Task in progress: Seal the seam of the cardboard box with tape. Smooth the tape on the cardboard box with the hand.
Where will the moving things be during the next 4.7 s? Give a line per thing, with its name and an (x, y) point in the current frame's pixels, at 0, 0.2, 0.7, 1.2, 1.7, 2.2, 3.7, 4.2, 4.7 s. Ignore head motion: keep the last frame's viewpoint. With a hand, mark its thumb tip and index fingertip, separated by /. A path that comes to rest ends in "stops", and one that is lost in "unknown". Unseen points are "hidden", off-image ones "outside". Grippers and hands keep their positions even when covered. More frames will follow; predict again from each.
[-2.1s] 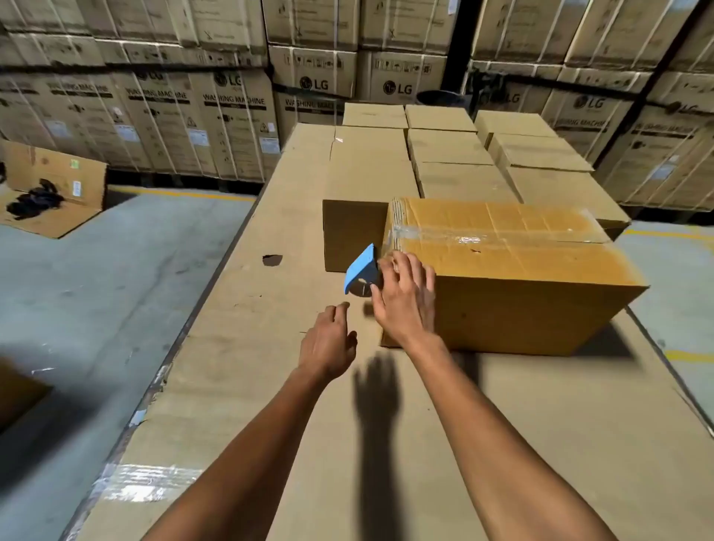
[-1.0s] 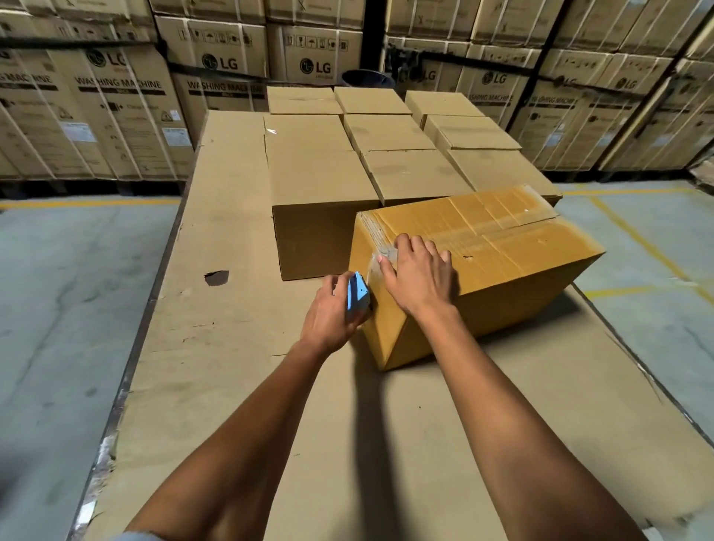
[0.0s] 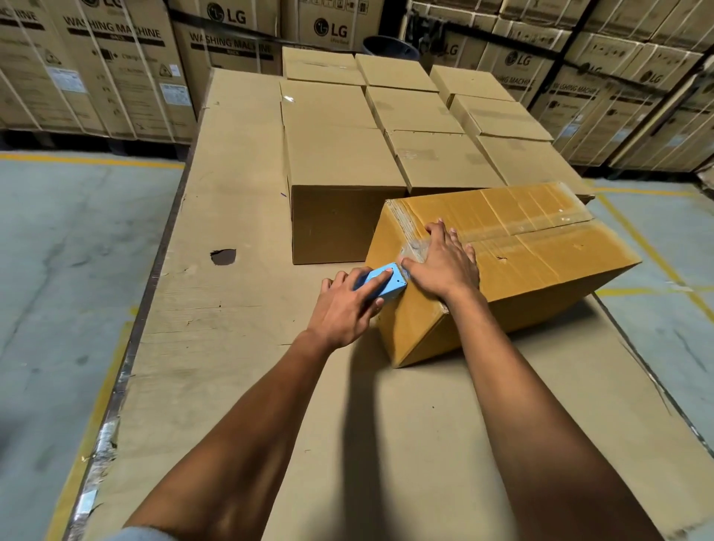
blue tape dispenser with clear tape roll: (380, 284) (379, 281) (380, 277) (382, 280) (352, 322) (348, 307) (309, 359) stops
left hand: (381, 298)/(386, 267) (382, 294)/(388, 265) (383, 289)/(392, 262) (382, 293)/(389, 267) (353, 333)/(357, 313) (350, 317)/(345, 300) (386, 274)/(374, 251) (411, 292)/(391, 268) (419, 278)/(398, 256)
right hand: (402, 257)/(431, 222) (401, 270)/(432, 223) (399, 258)/(435, 222) (404, 243)/(429, 221) (399, 244)/(428, 217) (398, 248)/(428, 218) (413, 236)/(425, 219) (421, 242)/(421, 221) (427, 245)/(425, 223)

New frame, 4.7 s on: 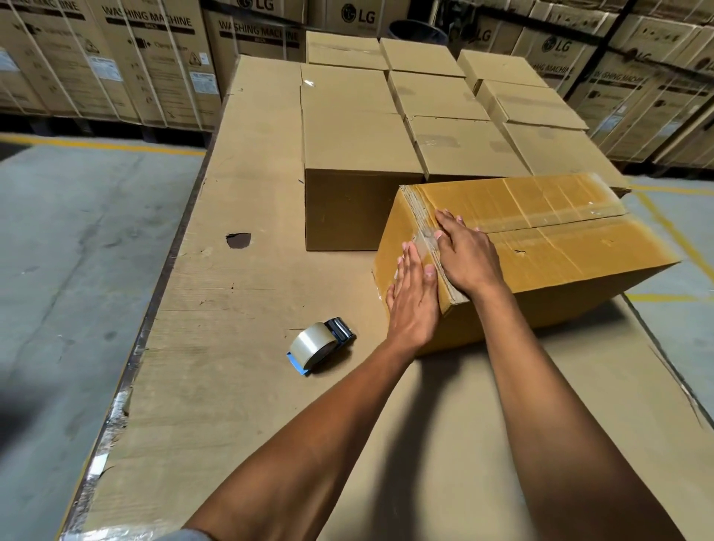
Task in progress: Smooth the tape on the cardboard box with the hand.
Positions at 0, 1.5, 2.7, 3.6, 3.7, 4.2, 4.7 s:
left hand: (431, 266)/(411, 244) (416, 235)/(407, 235) (412, 244)/(401, 247) (411, 228)/(406, 241) (415, 218)/(405, 243) (415, 221)/(407, 243) (415, 232)/(411, 251)
right hand: (441, 233)/(440, 210) (426, 224)/(437, 207) (437, 232)/(460, 202) (435, 220)/(468, 198) (426, 219)/(466, 198) (430, 220)/(467, 193) (426, 219)/(474, 192)

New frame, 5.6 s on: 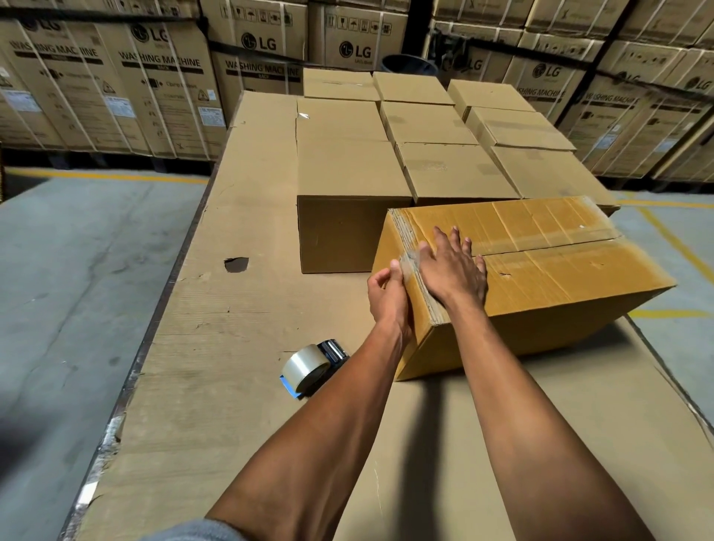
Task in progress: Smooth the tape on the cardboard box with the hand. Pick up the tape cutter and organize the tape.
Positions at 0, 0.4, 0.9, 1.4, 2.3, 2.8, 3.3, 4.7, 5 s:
blue tape dispenser with clear tape roll: (311, 368) (311, 368) (311, 368) (311, 368) (311, 368) (311, 368) (312, 372) (322, 333) (323, 346)
left hand: (399, 261)/(397, 269) (393, 271)/(394, 263) (391, 274)/(389, 261) (394, 265)/(391, 258) (404, 274)/(396, 259) (370, 288)/(376, 277) (329, 355)/(310, 320) (335, 335)/(317, 301) (309, 300)/(313, 305)
right hand: (422, 243)/(439, 225) (430, 249)/(435, 225) (429, 248)/(434, 225) (423, 251)/(439, 230) (427, 256)/(427, 232) (420, 264)/(402, 247) (354, 345)/(345, 325) (340, 330)/(337, 316) (341, 332)/(341, 316)

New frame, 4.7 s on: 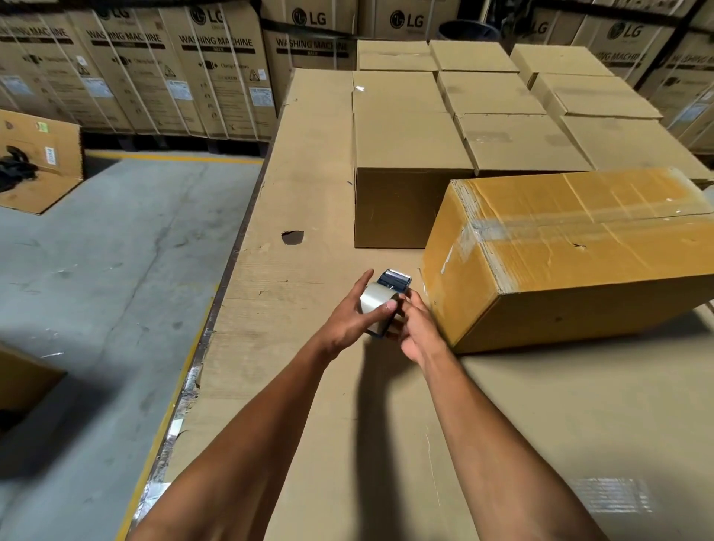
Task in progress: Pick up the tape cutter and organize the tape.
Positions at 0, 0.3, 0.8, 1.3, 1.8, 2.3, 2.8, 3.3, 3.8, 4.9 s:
blue tape dispenser with clear tape roll: (382, 301) (381, 314) (376, 324) (375, 324) (369, 325) (367, 323) (370, 322) (374, 315) (377, 301) (372, 315)
left hand: (395, 303)/(375, 271) (370, 269)/(371, 275) (366, 286)/(365, 288) (365, 286)/(363, 288) (359, 282)/(359, 288) (359, 275)/(357, 282) (360, 275)/(357, 281) (357, 266)/(357, 274) (351, 264)/(351, 273) (345, 274)/(358, 288)
right hand: (396, 301)/(393, 288) (397, 302)/(397, 288) (386, 304)/(370, 300) (387, 303)/(370, 300) (381, 286)/(367, 300) (373, 287)/(363, 278) (348, 312)/(375, 276) (357, 307)/(381, 287) (360, 309)/(378, 279) (355, 290)/(374, 287)

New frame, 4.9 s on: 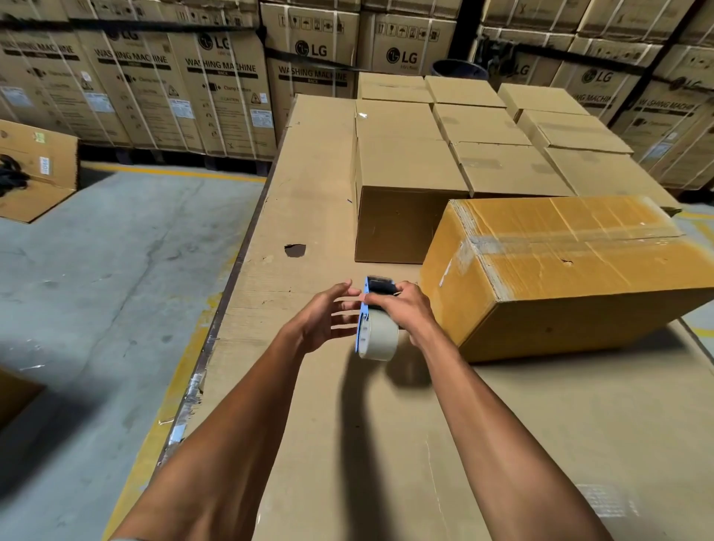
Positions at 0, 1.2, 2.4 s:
blue tape dispenser with clear tape roll: (377, 321) (370, 293) (356, 315)
left hand: (352, 282)/(363, 297) (364, 308)/(356, 281) (328, 328)/(322, 301)
right hand: (362, 298)/(378, 296) (412, 300)/(409, 300) (408, 315)/(398, 325)

